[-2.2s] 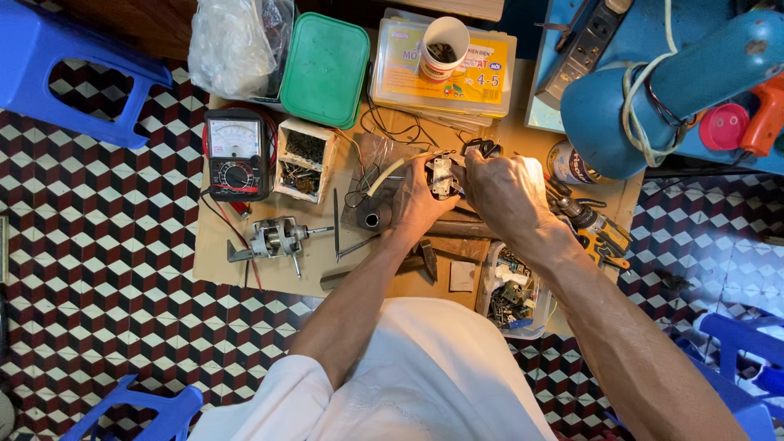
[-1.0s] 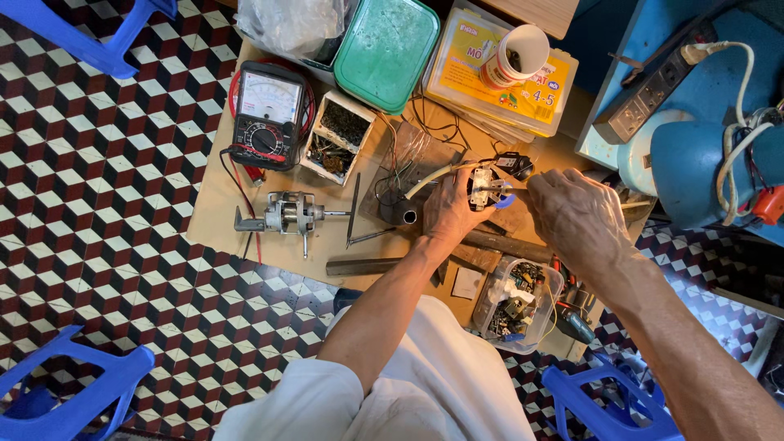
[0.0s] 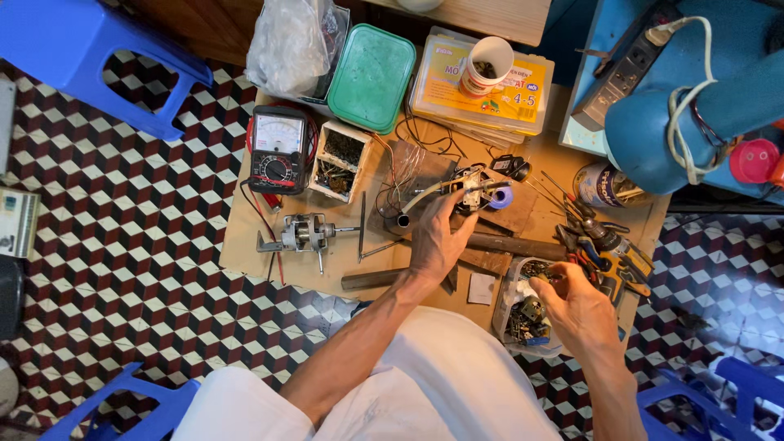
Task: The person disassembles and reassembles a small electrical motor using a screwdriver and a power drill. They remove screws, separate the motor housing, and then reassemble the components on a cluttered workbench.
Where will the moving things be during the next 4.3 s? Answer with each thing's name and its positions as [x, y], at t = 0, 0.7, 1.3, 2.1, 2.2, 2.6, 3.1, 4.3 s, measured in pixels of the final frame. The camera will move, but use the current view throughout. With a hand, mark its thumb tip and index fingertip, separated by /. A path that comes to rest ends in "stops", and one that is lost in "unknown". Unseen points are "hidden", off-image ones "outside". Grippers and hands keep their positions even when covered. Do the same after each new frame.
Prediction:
small electric motor housing: [472, 191] [492, 187] [484, 187] stops
steel motor shaft: [492, 185] [520, 194] [548, 204] [529, 208] [528, 207] [525, 209] [524, 207] [570, 278]
left hand: [475, 218]/[462, 188] [511, 179]/[512, 165] [494, 178]/[491, 175] [475, 204]/[474, 198] [472, 205]/[471, 199] [469, 204]/[468, 197] [469, 201]/[471, 197] [479, 225]/[442, 203]
right hand: [536, 283]/[553, 273] [539, 299]/[547, 299] [601, 241]/[571, 228] [577, 216]/[569, 208] [574, 216]/[567, 208] [565, 216]/[563, 209] [562, 214]/[559, 209] [579, 257]/[557, 261]

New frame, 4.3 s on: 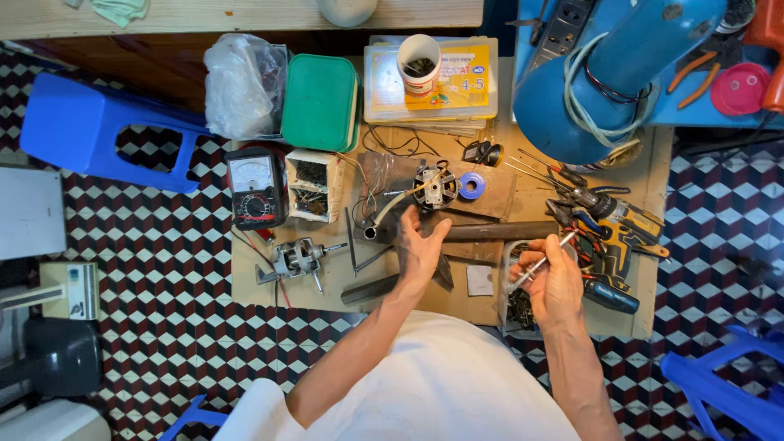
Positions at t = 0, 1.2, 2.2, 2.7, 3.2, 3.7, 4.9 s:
small electric motor housing: [434, 186] [198, 267] [233, 392] [292, 345] [289, 330] [297, 335] [310, 328]
steel motor shaft: [541, 261] [529, 235] [447, 254] stops
left hand: [447, 221]/[411, 204] [112, 336]/[172, 226] [195, 423]/[240, 364] [261, 341]/[305, 319] [259, 327]/[304, 308] [266, 334]/[312, 311] [284, 327]/[318, 306]
right hand: [553, 237]/[533, 244] [538, 243]/[536, 230] [450, 270]/[447, 252] [364, 332]/[368, 312] [379, 330]/[386, 311] [377, 325]/[383, 305] [378, 326]/[382, 306]

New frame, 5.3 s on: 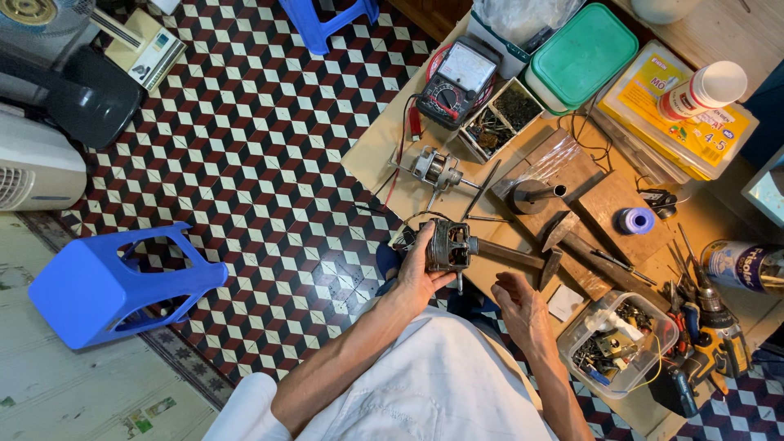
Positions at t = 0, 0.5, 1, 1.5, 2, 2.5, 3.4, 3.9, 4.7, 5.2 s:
small electric motor housing: [447, 245] [450, 250] [466, 169] [442, 109] [394, 75] [441, 36] [619, 95] [771, 155] [756, 258] [702, 248]
clear plastic tub of small parts: [617, 344] [617, 344] [617, 344] [617, 344] [617, 344] [617, 344] [623, 381] [624, 395] [613, 382] [673, 387]
short hammer with dark flat handle: [506, 255] [506, 255] [506, 255] [506, 255] [506, 255] [503, 277] [529, 294] stops
left hand: [427, 228]/[441, 235] [429, 233]/[441, 241] [420, 144]/[465, 145] [379, 104]/[441, 77] [349, 71]/[408, 50] [398, 16]/[461, 23] [589, 92]/[623, 113] outside/[767, 166] [773, 222]/[762, 242] [715, 223]/[689, 221]
right hand: [495, 288]/[500, 277] [497, 292]/[500, 281] [507, 260]/[511, 249] [537, 271]/[537, 263] [566, 279]/[583, 266] [526, 289]/[541, 284] [588, 406]/[585, 403] [589, 429]/[585, 418] [596, 423]/[580, 414] [688, 339]/[691, 330]

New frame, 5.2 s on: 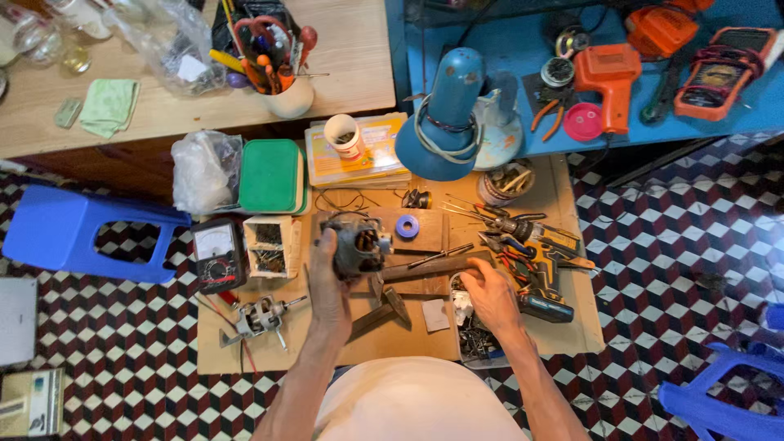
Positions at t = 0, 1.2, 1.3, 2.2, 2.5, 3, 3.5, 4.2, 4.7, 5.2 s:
small electric motor housing: [358, 246] [374, 222] [373, 221] [369, 220] [375, 226] [368, 235] [375, 236] [381, 239] stops
steel motor shaft: [439, 256] [434, 275] [429, 274] [427, 286] [424, 289] [425, 286] [440, 259] [440, 260] [432, 254] [422, 255]
left hand: [330, 237]/[346, 231] [391, 235]/[360, 199] [391, 237]/[363, 202] [370, 219]/[357, 210] [346, 211]/[363, 215] [334, 219]/[371, 223] [345, 215]/[381, 226] [351, 218]/[382, 233] stops
right hand: [467, 275]/[473, 261] [455, 266]/[457, 257] [454, 270]/[456, 264] [446, 299]/[451, 288] [438, 308]/[444, 304] [442, 304]/[447, 304] [470, 280]/[468, 276] [462, 277]/[463, 270] [449, 269]/[447, 259] [436, 261]/[443, 269]

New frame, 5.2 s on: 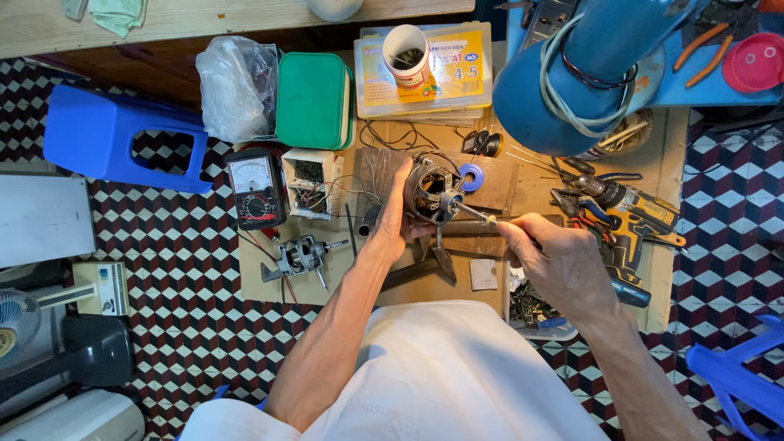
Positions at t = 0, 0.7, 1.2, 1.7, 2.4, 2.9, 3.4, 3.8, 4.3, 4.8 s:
small electric motor housing: [434, 190] [434, 190] [434, 188] [435, 186] [427, 178] [426, 177] [425, 177] [421, 171] [434, 172] [435, 173]
steel motor shaft: [488, 219] [494, 217] [497, 215] [500, 213] [476, 209] [468, 202] [467, 201] [473, 198] stops
left hand: [405, 165]/[431, 179] [405, 166]/[430, 180] [404, 165]/[430, 177] [404, 164]/[430, 178] [398, 159]/[426, 167] [405, 159]/[427, 169] [403, 158]/[423, 168] [408, 159]/[423, 164] [422, 156]/[436, 168] [420, 159]/[434, 167]
right hand: [506, 230]/[512, 237] [514, 234]/[517, 225] [520, 231]/[521, 223] [525, 229]/[528, 224] [500, 230]/[502, 234] [485, 223]/[491, 223] [488, 221]/[493, 221] [504, 218]/[501, 231] [493, 214]/[497, 228] [498, 212]/[496, 233]

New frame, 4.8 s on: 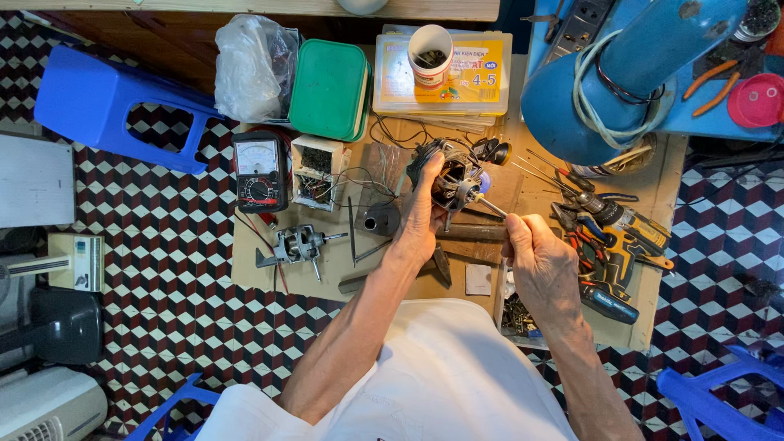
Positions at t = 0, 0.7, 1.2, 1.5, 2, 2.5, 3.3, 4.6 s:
left hand: [437, 161]/[446, 169] [443, 158]/[449, 162] [440, 159]/[441, 159] [438, 159]/[441, 156] [435, 160]/[441, 158] [437, 159]/[446, 159] [428, 158]/[436, 157] [432, 155]/[439, 154]
right hand: [512, 222]/[507, 242] [525, 215]/[508, 250] [525, 218]/[519, 247] [527, 216]/[515, 254] [513, 226]/[514, 235] [515, 222]/[516, 231] [526, 217]/[524, 255] [529, 238]/[528, 275]

